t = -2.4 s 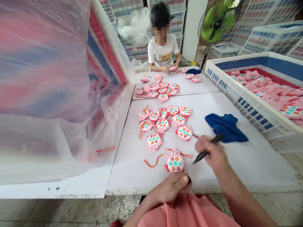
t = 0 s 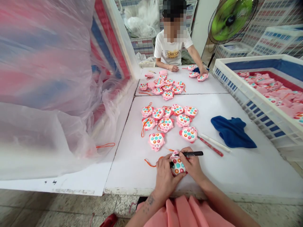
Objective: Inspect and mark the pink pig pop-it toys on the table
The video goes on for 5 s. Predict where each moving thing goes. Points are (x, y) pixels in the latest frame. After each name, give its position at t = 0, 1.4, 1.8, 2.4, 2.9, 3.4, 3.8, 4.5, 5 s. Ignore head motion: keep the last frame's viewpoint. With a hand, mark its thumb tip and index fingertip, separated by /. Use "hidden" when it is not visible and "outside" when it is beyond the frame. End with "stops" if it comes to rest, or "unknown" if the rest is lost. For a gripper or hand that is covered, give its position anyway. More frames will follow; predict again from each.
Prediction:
pink pig pop-it toy: (178, 163) (178, 164) (179, 164) (177, 160) (180, 165) (180, 161) (192, 157) hidden hidden
pink pig pop-it toy: (156, 141) (156, 141) (156, 141) (156, 141) (156, 141) (156, 141) (156, 141) (172, 149) (179, 160)
black marker pen: (190, 154) (190, 155) (196, 154) (193, 168) (209, 155) (219, 156) stops
left hand: (183, 174)/(174, 162) (183, 174)/(175, 162) (184, 174)/(175, 163) (174, 167)/(179, 159) (186, 177)/(176, 150) (189, 176)/(171, 146) (184, 170)/(174, 146) (170, 149)/(172, 143) (175, 157)/(174, 148)
right hand: (180, 154)/(181, 155) (180, 154)/(180, 155) (184, 152)/(184, 152) (178, 166)/(179, 167) (202, 152)/(208, 156) (186, 164)/(180, 151) (201, 151)/(195, 146) (179, 166)/(175, 151) (185, 154)/(179, 150)

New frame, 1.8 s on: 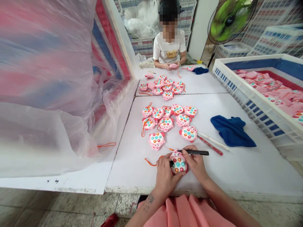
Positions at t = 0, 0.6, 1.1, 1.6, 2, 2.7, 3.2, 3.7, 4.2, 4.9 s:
pink pig pop-it toy: (178, 163) (177, 158) (180, 163) (180, 160) (192, 155) hidden hidden hidden hidden hidden
pink pig pop-it toy: (157, 140) (157, 140) (157, 140) (157, 140) (157, 140) (172, 148) (179, 159) stops
black marker pen: (195, 152) (191, 164) (208, 153) (213, 151) stops
left hand: (184, 172)/(175, 162) (174, 166)/(178, 158) (186, 176)/(176, 149) (189, 174)/(171, 145) (184, 169)/(174, 145) (170, 148)/(172, 142) (175, 155)/(174, 147) (184, 165)/(172, 144) (177, 160)/(172, 145) (180, 163)/(171, 144)
right hand: (184, 151)/(184, 151) (178, 164)/(179, 165) (202, 151)/(208, 155) (186, 163)/(180, 150) (200, 150)/(195, 145) (179, 165)/(175, 150) (185, 153)/(179, 149) stops

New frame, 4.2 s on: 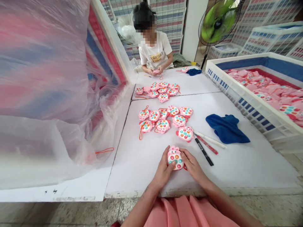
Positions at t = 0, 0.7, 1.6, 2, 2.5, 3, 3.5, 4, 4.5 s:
pink pig pop-it toy: (186, 134) (186, 134) (186, 134) (177, 143) (183, 166) (177, 182) stops
pink pig pop-it toy: (162, 126) (162, 126) (162, 126) (162, 126) (162, 126) (167, 132) (171, 142) (173, 148) (172, 149)
left hand: (175, 161)/(169, 147) (177, 164)/(168, 146) (171, 156)/(170, 148) (168, 154)/(164, 144) (168, 146)/(167, 145) (166, 140)/(168, 136) (166, 145)/(164, 139) (169, 148)/(167, 139) (177, 156)/(165, 137)
right hand: (181, 153)/(176, 150) (182, 154)/(176, 150) (214, 123)/(219, 114) (181, 148)/(179, 135) (190, 159)/(186, 159) (180, 141)/(178, 138) (177, 142)/(173, 137) (177, 148)/(175, 138) (177, 147)/(173, 140)

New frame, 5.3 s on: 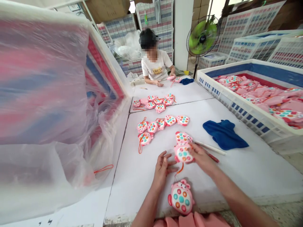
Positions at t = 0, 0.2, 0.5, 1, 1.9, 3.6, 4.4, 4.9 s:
pink pig pop-it toy: (183, 138) (183, 138) (183, 138) (175, 166) (174, 162) (178, 165) hidden hidden
pink pig pop-it toy: (184, 152) (218, 121) hidden hidden hidden hidden hidden hidden
pink pig pop-it toy: (183, 120) (183, 120) (183, 120) (183, 120) (183, 120) (183, 120) (185, 120) (182, 134)
pink pig pop-it toy: (142, 126) (142, 126) (142, 126) (142, 126) (142, 126) (144, 126) (153, 136) (154, 136)
pink pig pop-it toy: (152, 127) (152, 127) (152, 127) (152, 127) (152, 127) (154, 127) (165, 145) (165, 145)
right hand: (189, 147)/(186, 142) (227, 121)/(225, 117) (186, 136)/(191, 125) (181, 171)/(168, 155) (179, 164)/(175, 152) (180, 162)/(178, 157) (188, 119)/(192, 111) (182, 139)/(180, 132)

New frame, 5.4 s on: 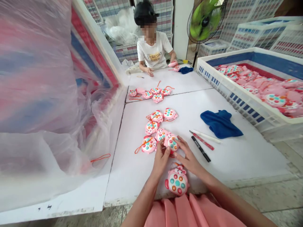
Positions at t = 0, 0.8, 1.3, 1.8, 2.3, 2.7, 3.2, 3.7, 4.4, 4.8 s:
pink pig pop-it toy: (172, 143) (173, 150) (172, 150) (174, 151) (174, 151) (174, 154) (174, 155) (174, 155) (175, 156) (172, 154)
white marker pen: (207, 136) (207, 136) (207, 136) (207, 136) (207, 136) (207, 136) (207, 136) (208, 136) (192, 148) (197, 163)
left hand: (168, 146)/(166, 139) (172, 153)/(169, 141) (178, 158)/(167, 140) (174, 154)/(169, 140) (179, 162)/(169, 141) (172, 151)/(171, 146) (174, 154)/(172, 147) (172, 155)/(168, 147) (175, 158)/(173, 146) (182, 166)/(180, 162)
right hand: (176, 153)/(175, 139) (176, 150)/(174, 145) (178, 149)/(175, 145) (177, 152)/(175, 146) (178, 150)/(174, 146) (181, 150)/(176, 144) (199, 149)/(199, 145) (201, 143)/(200, 140) (197, 150)/(193, 145) (185, 163)/(183, 162)

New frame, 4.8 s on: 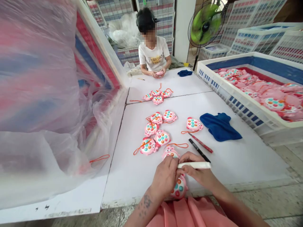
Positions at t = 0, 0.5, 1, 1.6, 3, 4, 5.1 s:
white marker pen: (194, 165) (207, 166) (185, 141) (182, 141) (182, 142) (183, 142) hidden
left hand: (180, 169)/(179, 165) (195, 187)/(185, 183) (176, 163)/(167, 150) (176, 165)/(166, 150) (176, 165)/(167, 151) (176, 165)/(166, 151) (167, 160)/(166, 151)
right hand: (183, 165)/(182, 164) (201, 159)/(205, 168) (179, 142)/(178, 144) (177, 143)/(177, 147) (177, 144)/(176, 147) (179, 143)/(177, 145) unknown

